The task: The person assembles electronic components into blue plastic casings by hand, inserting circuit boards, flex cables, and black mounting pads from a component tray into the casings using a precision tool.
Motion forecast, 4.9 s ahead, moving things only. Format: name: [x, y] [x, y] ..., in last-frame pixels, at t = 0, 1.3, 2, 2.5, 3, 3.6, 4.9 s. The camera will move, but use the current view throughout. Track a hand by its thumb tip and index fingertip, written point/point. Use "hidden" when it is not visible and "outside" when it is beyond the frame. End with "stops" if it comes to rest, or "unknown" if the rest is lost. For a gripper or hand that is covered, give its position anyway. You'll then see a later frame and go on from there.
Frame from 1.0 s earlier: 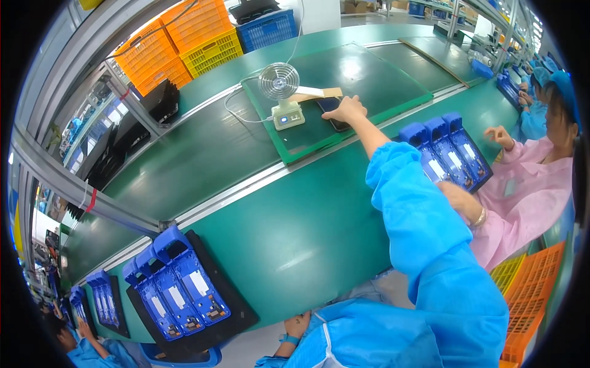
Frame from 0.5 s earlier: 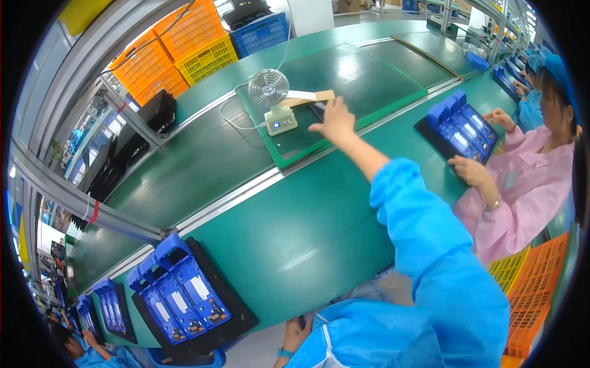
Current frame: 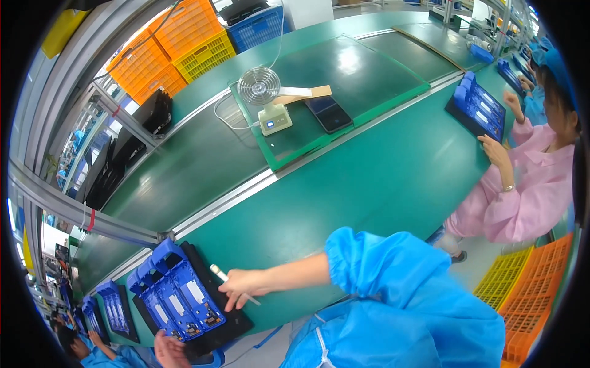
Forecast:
metal tweezers: [234, 285] [231, 285] [239, 121] [226, 107] [182, 292] [177, 317] [172, 329]
black foam tray mat: [194, 308] [179, 321] [197, 311] [197, 311] [181, 309] [190, 305] [190, 305]
blue plastic casing: [155, 308] [139, 317] [162, 297] [163, 299] [142, 297] [142, 297] [155, 300]
blue plastic casing: [172, 299] [164, 305] [186, 295] [184, 296] [161, 291] [177, 285] [177, 285]
blue plastic casing: [191, 287] [196, 285] [217, 287] [212, 289] [183, 279] [209, 274] [209, 274]
left hand: [170, 343]/[169, 338] [151, 349]/[153, 345] [150, 335]/[149, 330] [150, 334]/[150, 330] [153, 333]/[149, 325] [165, 321]/[156, 313] [157, 342]/[159, 330]
right hand: [218, 287]/[225, 293] [228, 300]/[226, 286] [228, 132]/[243, 132] [221, 117]/[233, 116] [176, 283]/[183, 284] [171, 318]/[172, 310] [167, 331]/[167, 327]

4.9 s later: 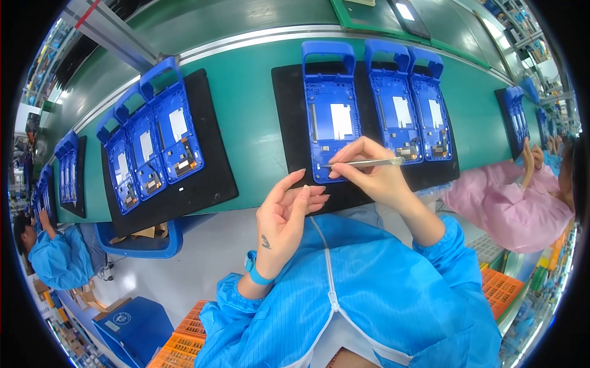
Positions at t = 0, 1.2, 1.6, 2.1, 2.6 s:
metal tweezers: [365, 163] [402, 165] [422, 163] [428, 152] [428, 153]
left hand: [308, 193]/[305, 170] [351, 188]/[356, 179] [363, 187]/[368, 178] [376, 188]/[379, 181] [377, 188]/[380, 181]
right hand: [341, 168]/[344, 162] [380, 168]/[385, 164] [402, 165]/[411, 161] [406, 150]/[412, 149] [406, 154]/[412, 151]

